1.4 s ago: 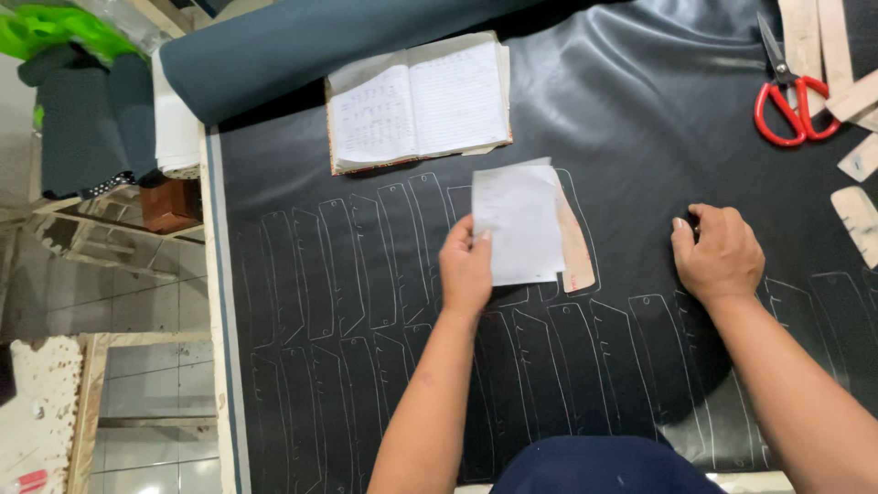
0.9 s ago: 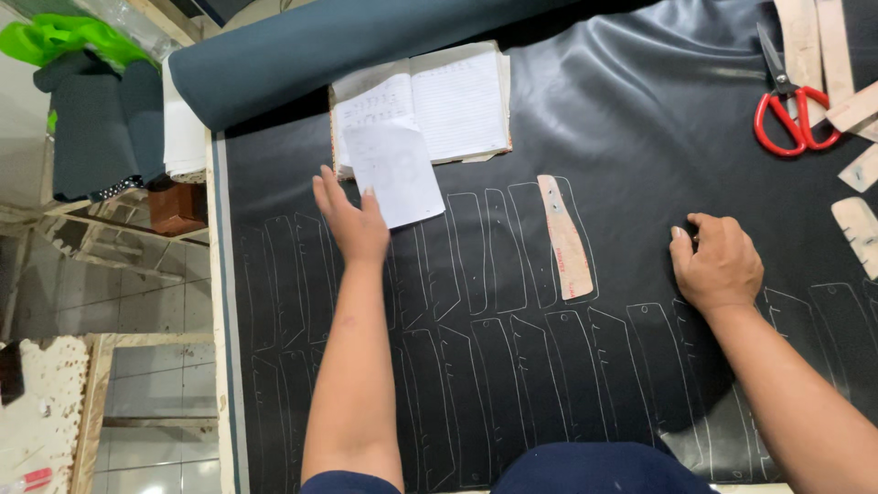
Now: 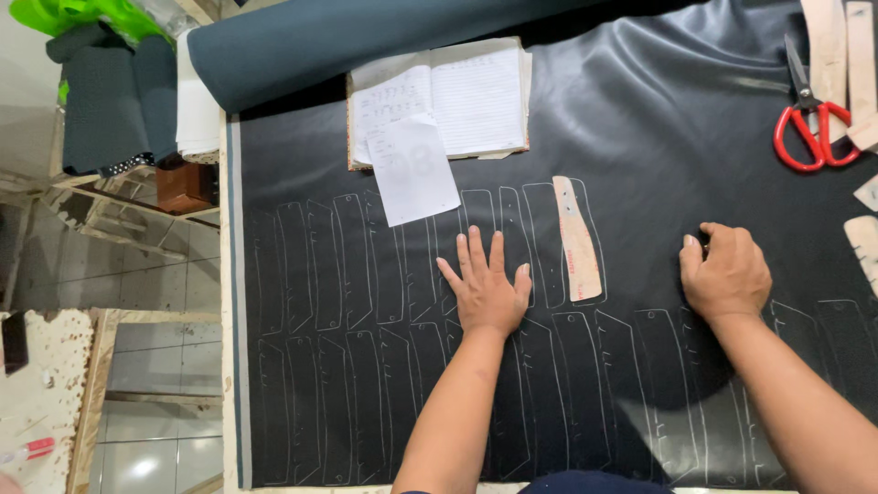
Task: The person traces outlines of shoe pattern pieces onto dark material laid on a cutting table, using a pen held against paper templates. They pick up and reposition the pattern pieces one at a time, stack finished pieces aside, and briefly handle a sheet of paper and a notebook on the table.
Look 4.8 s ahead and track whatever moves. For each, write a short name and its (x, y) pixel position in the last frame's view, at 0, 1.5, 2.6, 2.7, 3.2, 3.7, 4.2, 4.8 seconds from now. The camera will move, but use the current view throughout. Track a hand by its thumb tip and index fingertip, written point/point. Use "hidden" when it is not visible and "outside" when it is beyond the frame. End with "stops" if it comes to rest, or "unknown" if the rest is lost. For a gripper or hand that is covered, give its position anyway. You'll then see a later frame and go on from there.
long tapered beige pattern template: (576, 240) (673, 223) (636, 239) stops
left hand: (526, 268)/(494, 233) (538, 274)/(495, 234) (619, 287)/(610, 239) stops
right hand: (689, 242)/(706, 234) (657, 253)/(693, 221) (644, 284)/(646, 246) stops

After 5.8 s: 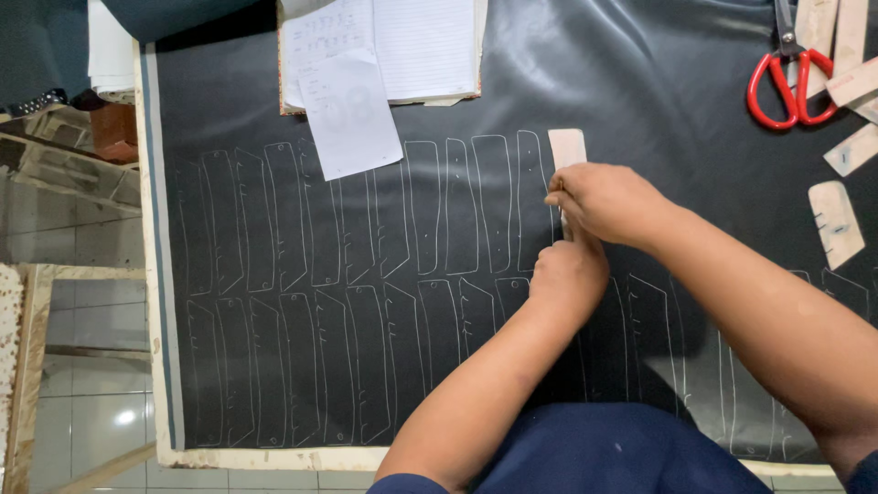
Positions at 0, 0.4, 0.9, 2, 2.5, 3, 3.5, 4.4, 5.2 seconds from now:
long tapered beige pattern template: (569, 178) (573, 189) (573, 194) (574, 196) (574, 196) (575, 195) (575, 194) (544, 174) (616, 200)
thin gold marking pen: hidden (551, 119) (588, 125) (588, 271) (576, 259) (590, 219) (597, 236) (676, 233) (656, 234)
left hand: (588, 251)/(565, 218) (571, 235)/(577, 215) (571, 250)/(570, 220) (571, 252)/(570, 200) (561, 233)/(570, 199) (561, 225)/(568, 200) (563, 223)/(568, 199) (536, 212)/(522, 194) (601, 254)/(602, 209)
right hand: (552, 198)/(559, 194) (544, 121)/(551, 117) (588, 117)/(593, 112) (592, 273)/(594, 266) (577, 263)/(577, 256) (591, 218)/(593, 211) (598, 241)/(601, 235) (663, 235)/(643, 232) (635, 237)/(641, 224)

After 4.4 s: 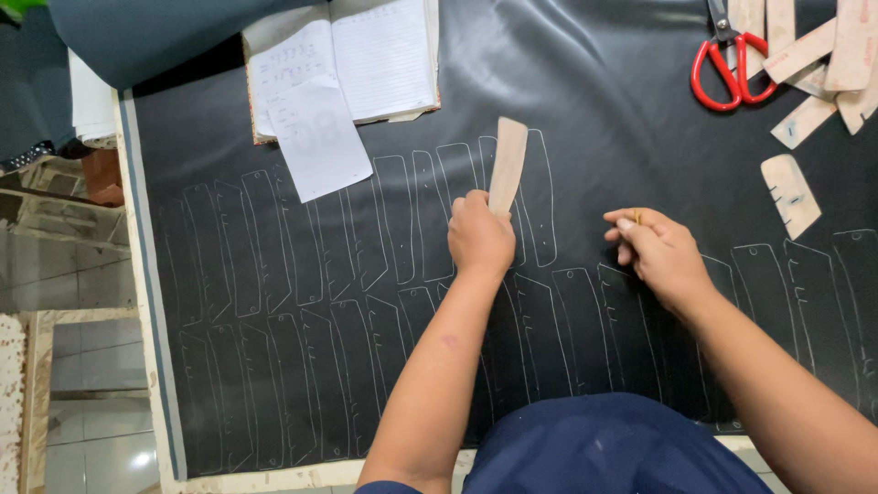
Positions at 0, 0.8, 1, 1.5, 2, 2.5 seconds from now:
long tapered beige pattern template: (506, 176) (578, 194) stops
thin gold marking pen: (638, 220) (619, 222) (622, 222) (624, 226) (622, 229) (619, 219)
left hand: (503, 213)/(488, 198) (569, 247)/(564, 204) (568, 247)/(563, 204) (568, 246)/(563, 203) (567, 247)/(564, 205) (570, 246)/(577, 230)
right hand: (625, 223)/(607, 222) (599, 227)/(605, 214) (604, 228)/(600, 215) (605, 230)/(600, 216) (602, 238)/(601, 216) (601, 229)/(595, 214)

